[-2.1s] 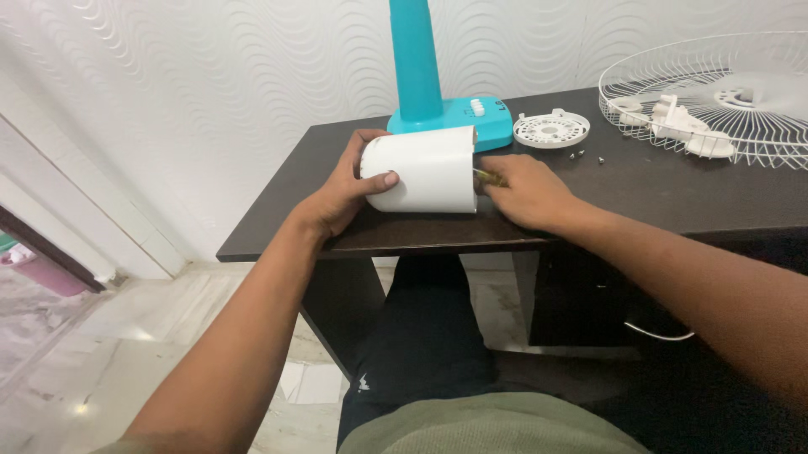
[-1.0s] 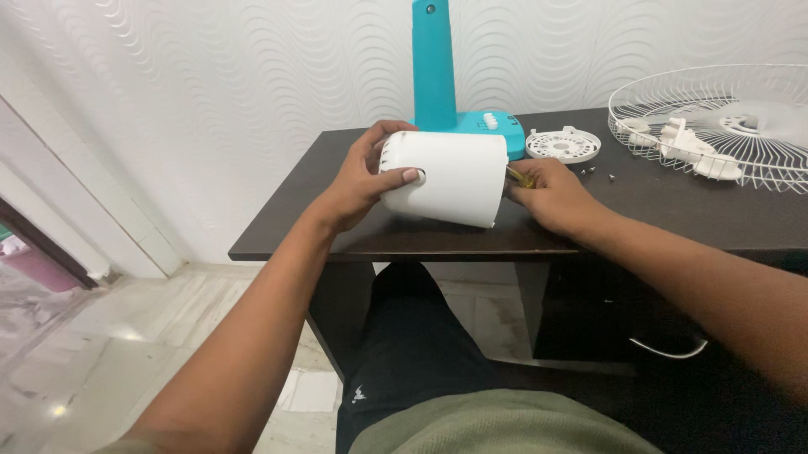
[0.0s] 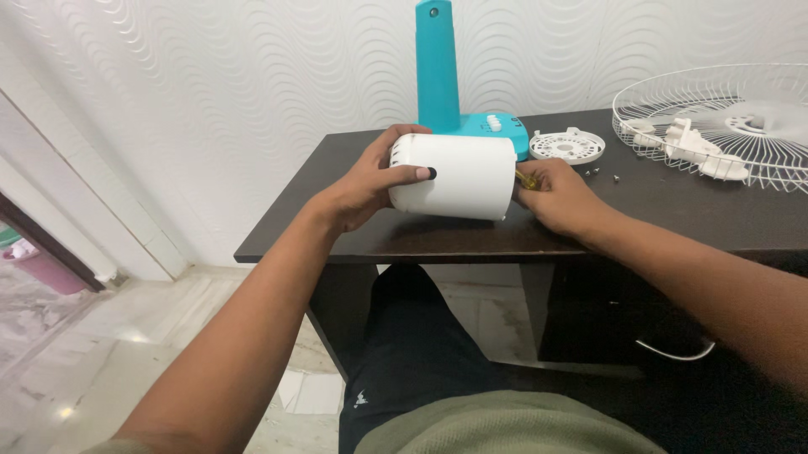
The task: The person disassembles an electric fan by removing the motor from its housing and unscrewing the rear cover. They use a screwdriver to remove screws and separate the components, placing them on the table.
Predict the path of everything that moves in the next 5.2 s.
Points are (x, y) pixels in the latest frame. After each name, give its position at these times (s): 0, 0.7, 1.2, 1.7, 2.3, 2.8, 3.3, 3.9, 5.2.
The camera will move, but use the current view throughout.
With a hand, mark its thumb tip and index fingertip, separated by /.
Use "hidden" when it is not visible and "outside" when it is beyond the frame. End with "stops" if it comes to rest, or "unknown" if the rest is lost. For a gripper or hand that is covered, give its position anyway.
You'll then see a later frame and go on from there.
white cylindrical motor housing: (453, 175) (442, 179) (442, 175) (355, 163) (373, 157) (343, 160) stops
metal fan motor: hidden hidden hidden (479, 167) (490, 148) (508, 131) (512, 132) (494, 121) (464, 116)
yellow-handled screwdriver: (525, 179) (523, 179) (525, 173) (531, 168) (544, 154) (573, 112) (575, 105) (800, 53) (723, 103)
white oscillation knob with black gearbox cover: hidden hidden hidden (434, 146) (450, 118) (463, 101) (470, 106) hidden hidden
left hand: (427, 177)/(422, 134) (422, 175)/(415, 140) (421, 174)/(414, 139) (333, 170)/(330, 134) (398, 175)/(367, 103) (483, 143)/(446, 78) (507, 128)/(485, 101) (459, 104)/(488, 113) (419, 100)/(483, 111)
right hand: (511, 190)/(504, 192) (504, 188)/(507, 202) (505, 183)/(503, 194) (511, 176)/(516, 196) (523, 159)/(522, 176) (550, 134)/(551, 153) (548, 126)/(550, 156) (758, 77)/(756, 87) (689, 137)/(706, 104)

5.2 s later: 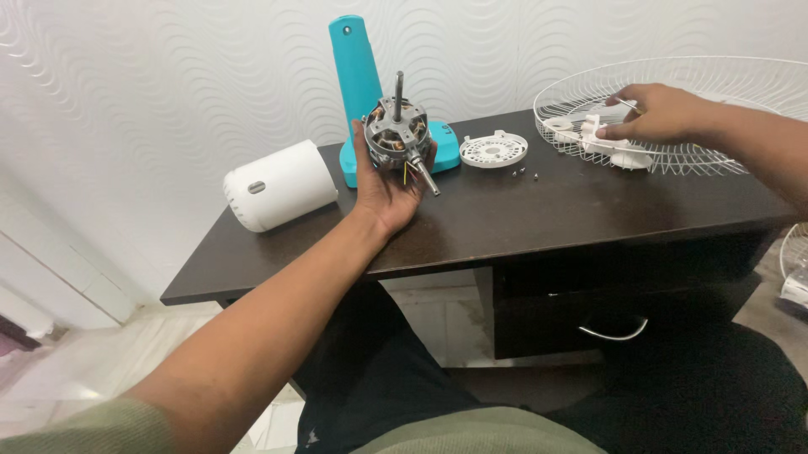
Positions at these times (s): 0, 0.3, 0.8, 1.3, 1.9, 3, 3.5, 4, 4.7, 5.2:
metal fan motor: (396, 134) (406, 136) (407, 136) (409, 136) (407, 140) (415, 145) (418, 127) (434, 175) (449, 182) (453, 184)
yellow-handled screwdriver: (627, 105) (621, 113) (614, 91) (599, 96) (569, 117) (568, 99) (548, 115) (526, 206) (514, 212) (534, 163)
small white plastic disc: hidden hidden hidden hidden hidden hidden (503, 107) (503, 139) (501, 136) (478, 140)
white oscillation knob with black gearbox cover: hidden hidden hidden hidden hidden (359, 138) (382, 87) (465, 178) (487, 217) (487, 217)
left hand: (350, 122)/(415, 127) (355, 122)/(419, 127) (358, 120)/(421, 128) (361, 123)/(420, 131) (359, 124)/(416, 133) (395, 132)/(387, 131) (443, 146)/(396, 72) (423, 210)/(481, 135) (449, 220)/(458, 139) (438, 224)/(464, 168)
right hand: (603, 137)/(615, 106) (601, 147)/(608, 123) (593, 122)/(601, 108) (590, 125)/(586, 116) (573, 138)/(575, 128) (563, 109)/(574, 100) (511, 101)/(509, 108) (512, 134)/(503, 146) (507, 131)/(500, 138) (486, 144)/(484, 143)

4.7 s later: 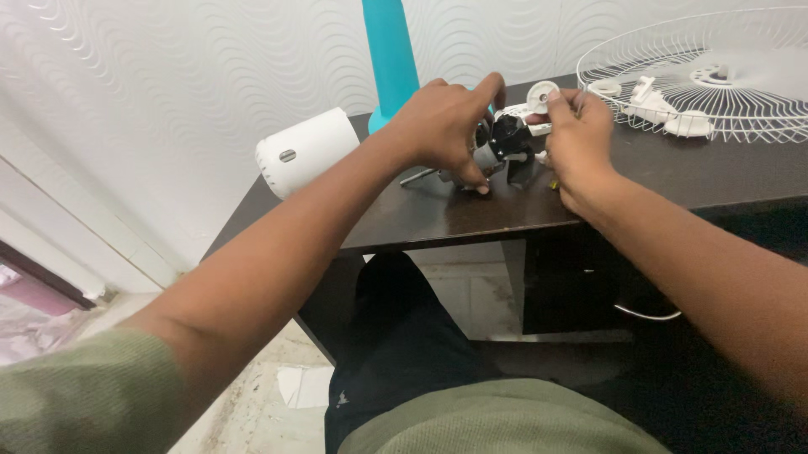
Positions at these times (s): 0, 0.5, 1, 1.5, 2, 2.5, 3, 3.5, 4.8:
yellow-handled screwdriver: (554, 182) (580, 126) (580, 104) (565, 108) (576, 109) (593, 107) (587, 162) (598, 166) (603, 69)
small white plastic disc: (543, 97) (518, 101) (530, 108) (521, 118) (528, 115) (529, 85) (565, 76) (577, 84) (499, 106)
left hand: (483, 189)/(496, 101) (471, 194)/(501, 133) (459, 187)/(507, 144) (448, 187)/(493, 153) (456, 191)/(486, 141) (511, 100)/(508, 67) (568, 97)/(573, 58) (582, 106)/(575, 77) (508, 129)/(498, 28)
right hand: (551, 92)/(542, 100) (527, 105)/(525, 105) (532, 112)/(533, 110) (527, 124)/(533, 113) (532, 119)/(539, 111) (541, 93)/(536, 93) (589, 70)/(577, 89) (586, 96)/(581, 103) (553, 110)/(562, 95)

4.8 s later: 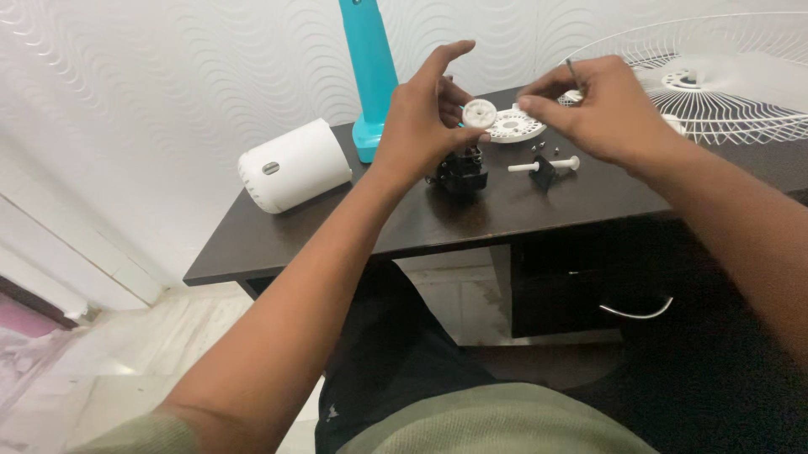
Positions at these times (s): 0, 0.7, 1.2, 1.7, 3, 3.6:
yellow-handled screwdriver: (576, 78) (508, 131) (502, 146) (501, 143) (472, 140) (477, 147)
small white plastic disc: (478, 115) (479, 159) (474, 172) (477, 174) (461, 172) (459, 176)
left hand: (488, 137)/(474, 41) (482, 195)/(440, 111) (474, 202)/(439, 115) (477, 208)/(434, 115) (481, 207)/(432, 115) (484, 209)/(427, 113)
right hand: (530, 118)/(538, 103) (480, 169)/(478, 149) (488, 183)/(465, 162) (487, 189)/(478, 165) (476, 188)/(460, 162) (472, 190)/(463, 167)

